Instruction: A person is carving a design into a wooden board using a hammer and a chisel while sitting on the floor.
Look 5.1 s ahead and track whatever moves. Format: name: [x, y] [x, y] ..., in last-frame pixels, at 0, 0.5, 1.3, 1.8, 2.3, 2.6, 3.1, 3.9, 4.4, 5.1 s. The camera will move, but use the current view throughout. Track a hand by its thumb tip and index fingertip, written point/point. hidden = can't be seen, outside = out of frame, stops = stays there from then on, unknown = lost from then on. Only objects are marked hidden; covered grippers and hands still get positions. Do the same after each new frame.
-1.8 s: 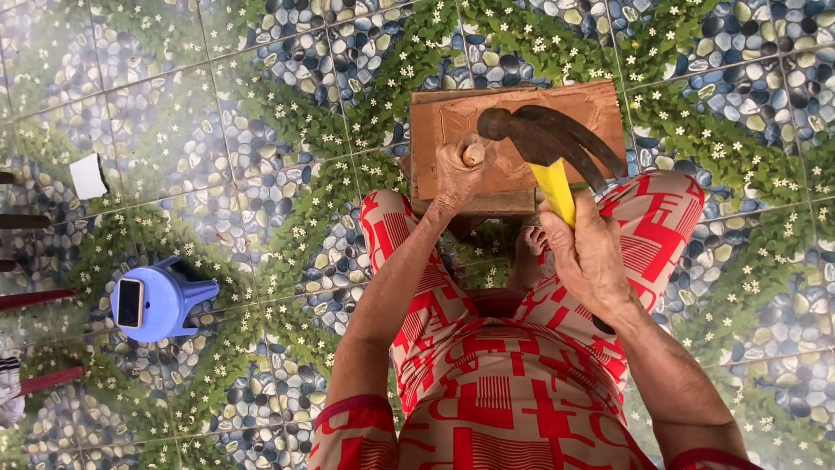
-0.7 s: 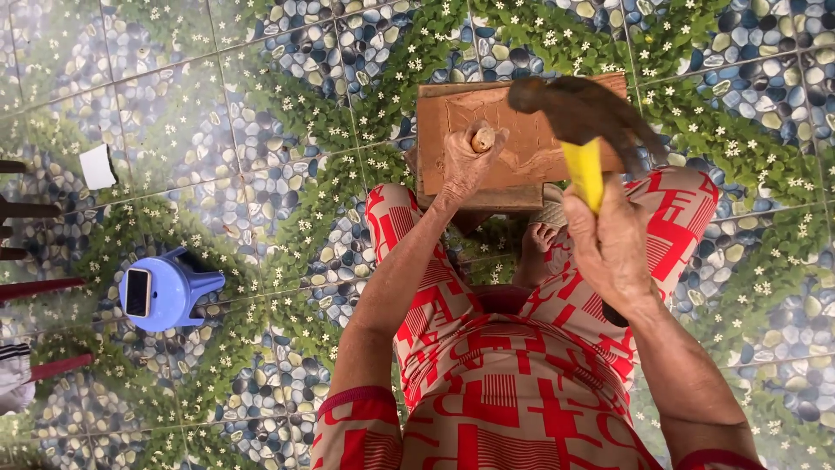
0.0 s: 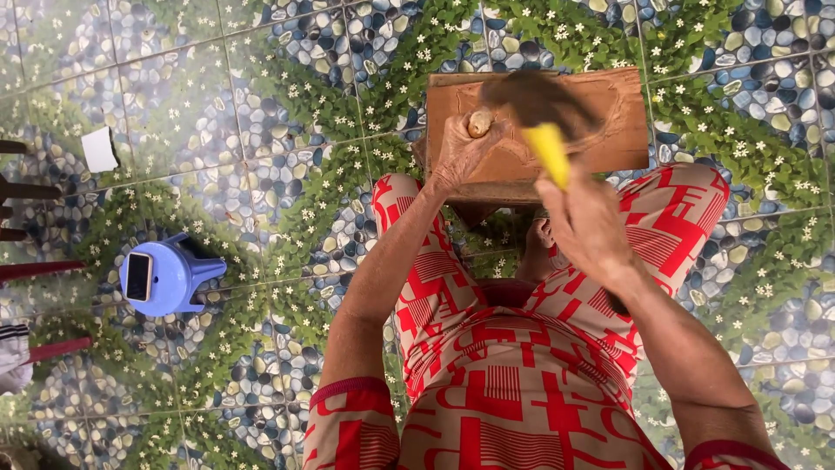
claw hammer with yellow and black handle: [551, 154] [552, 157] [568, 165] [541, 171] [576, 169] [719, 176] [593, 155] [583, 175] [582, 206] [536, 222]
chisel with wooden handle: [476, 125] [478, 130] [481, 132] [476, 136] [483, 135] [483, 135] [475, 133] [483, 137] [472, 137] [468, 144]
left hand: [506, 131]/[491, 137] [506, 140]/[489, 140] [513, 140]/[499, 137] [515, 141]/[499, 133] [514, 148]/[499, 137] [512, 132]/[478, 144] [502, 139]/[491, 143] [514, 149]/[497, 144] [500, 147]/[481, 154] [497, 139]/[475, 154]
right hand: [545, 188]/[544, 192] [545, 187]/[544, 190] [566, 203]/[567, 198] [535, 199]/[541, 197] [566, 198]/[561, 198] [667, 196]/[660, 191] [579, 185]/[575, 191] [595, 195]/[567, 199] [582, 210]/[562, 220] [530, 219]/[524, 225]

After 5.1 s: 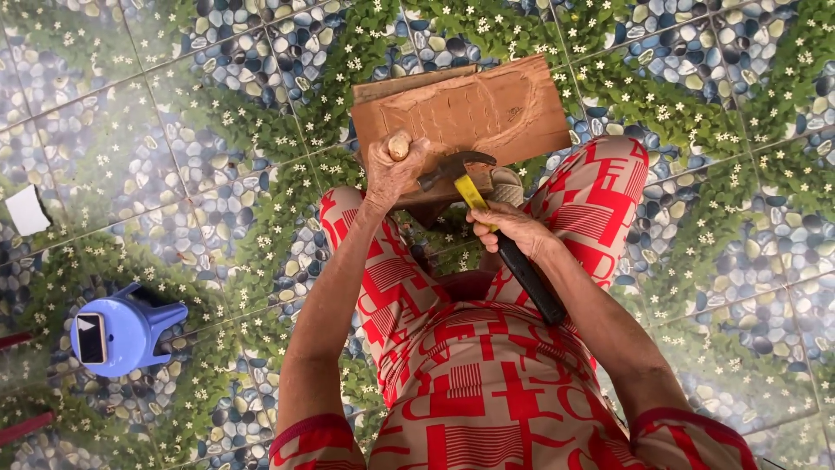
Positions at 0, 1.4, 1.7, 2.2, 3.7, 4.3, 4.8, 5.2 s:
claw hammer with yellow and black handle: [480, 213] [489, 218] [488, 218] [489, 218] [481, 172] [489, 162] [477, 178] [564, 164]
chisel with wooden handle: [398, 149] [379, 122] [389, 129] [399, 134] [405, 145] stops
left hand: [425, 140]/[406, 158] [408, 113]/[401, 119] [415, 122]/[403, 144] [428, 132]/[417, 144] [429, 149]/[422, 147] [430, 152]/[417, 156] [440, 150]/[428, 145] [437, 146]/[408, 157]
right hand: [474, 211]/[470, 218] [503, 203]/[498, 224] [490, 215]/[477, 230] [487, 212]/[476, 226] [487, 202]/[490, 200] [493, 191]/[503, 186] [482, 208]/[492, 203] [530, 191]/[531, 191]

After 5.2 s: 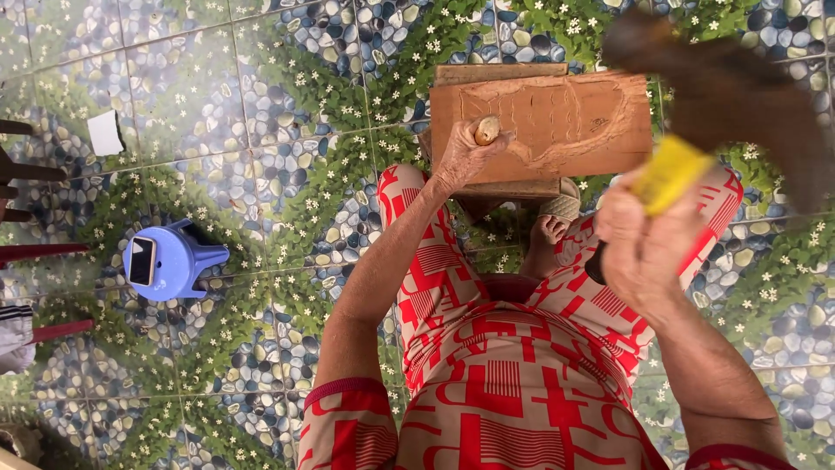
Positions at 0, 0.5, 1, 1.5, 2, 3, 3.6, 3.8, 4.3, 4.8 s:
claw hammer with yellow and black handle: [671, 172] [580, 163] [695, 167] [584, 158] [655, 155] [601, 193] [597, 219] [652, 211] [633, 210] [637, 208]
chisel with wooden handle: [484, 133] [486, 133] [482, 130] [485, 132] [483, 132] [509, 154] stops
left hand: [512, 136]/[481, 142] [515, 144]/[499, 141] [505, 144]/[493, 141] [510, 145]/[499, 143] [512, 137]/[475, 143] [545, 160]/[533, 160] [554, 159]/[537, 152] stops
right hand: [625, 194]/[624, 195] [573, 189]/[579, 191] [641, 189]/[634, 181] [575, 194]/[583, 191] [627, 189]/[622, 190] [585, 216]/[581, 224] [587, 239]/[590, 236] [633, 230]/[627, 231] [621, 226]/[613, 236] [624, 223]/[618, 233]

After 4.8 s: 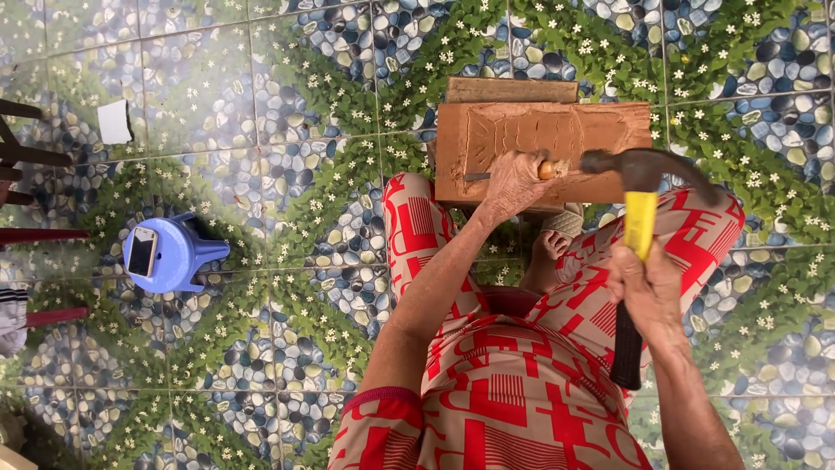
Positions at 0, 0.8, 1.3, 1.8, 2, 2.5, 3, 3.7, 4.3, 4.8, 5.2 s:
claw hammer with yellow and black handle: [638, 231] [608, 243] [647, 224] [633, 229] [646, 228] [658, 225] [684, 220] [629, 225] [618, 224] [633, 223] [612, 226]
left hand: [561, 176]/[541, 171] [543, 165]/[545, 165] [569, 174]/[539, 173] [556, 178]/[545, 169] [554, 181]/[545, 168] [556, 168]/[534, 180] [559, 167]/[534, 180] [546, 173]/[539, 168] [545, 169]/[538, 164] [541, 169]/[536, 166] [552, 169]/[536, 167]
right hand: [624, 245]/[618, 254] [594, 263]/[591, 260] [643, 234]/[629, 231] [618, 238]/[614, 242] [631, 236]/[629, 241] [641, 233]/[642, 231] [661, 226]/[658, 226] [617, 231]/[609, 236] [603, 229]/[609, 237] [617, 232]/[623, 238] [594, 231]/[596, 234]

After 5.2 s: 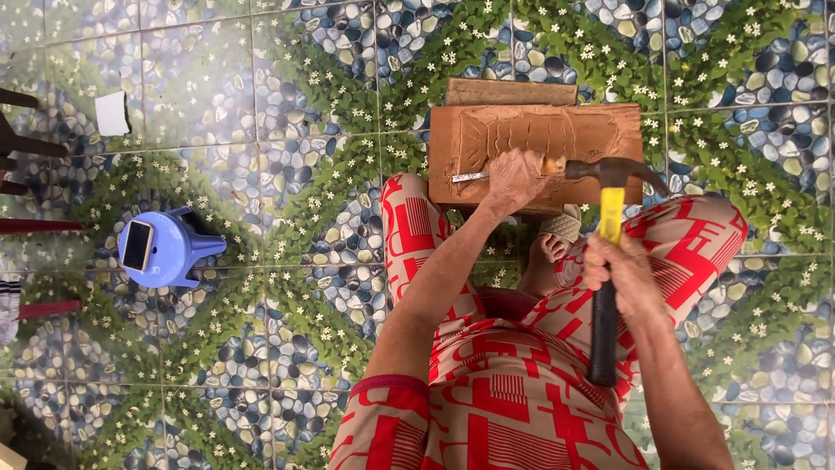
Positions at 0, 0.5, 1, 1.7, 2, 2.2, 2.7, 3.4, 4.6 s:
claw hammer with yellow and black handle: [609, 232] [604, 233] [611, 230] [608, 224] [627, 229] [698, 209] [709, 209] [627, 220] [614, 226]
right hand: [592, 237]/[594, 239] [587, 239]/[593, 242] [595, 237]/[603, 243] [591, 234]/[593, 238] [612, 232]/[618, 236] [674, 209]/[674, 208] [687, 207]/[687, 214] [603, 232]/[606, 250] [598, 233]/[601, 232]

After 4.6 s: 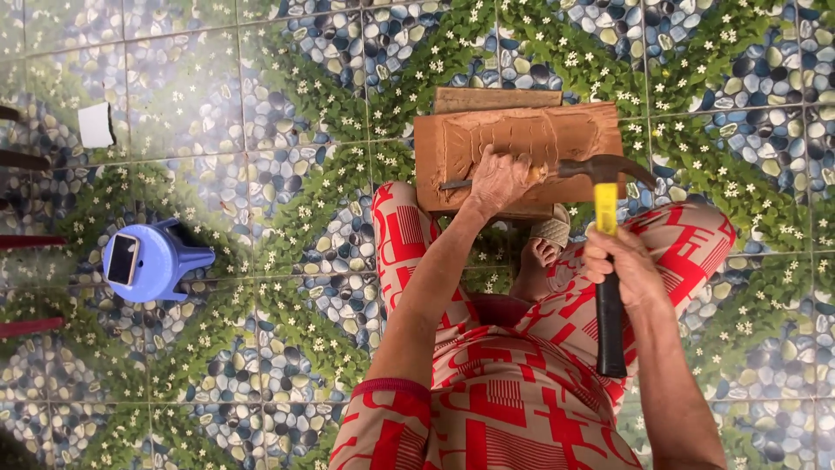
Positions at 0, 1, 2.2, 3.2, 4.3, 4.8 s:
claw hammer with yellow and black handle: [605, 227] [602, 225] [656, 213] [627, 216] [604, 209] [604, 209]
chisel with wooden handle: [497, 178] [496, 176] [494, 177] [494, 175] [495, 176] [464, 176]
left hand: [534, 167]/[521, 163] [536, 167]/[522, 169] [535, 170]/[524, 162] [521, 171]/[519, 171] [531, 172]/[522, 169] [489, 174]/[477, 173]
right hand: [591, 235]/[593, 233] [588, 232]/[598, 238] [636, 219]/[642, 215] [609, 222]/[616, 223] [592, 206]/[588, 217] [589, 205]/[587, 217]

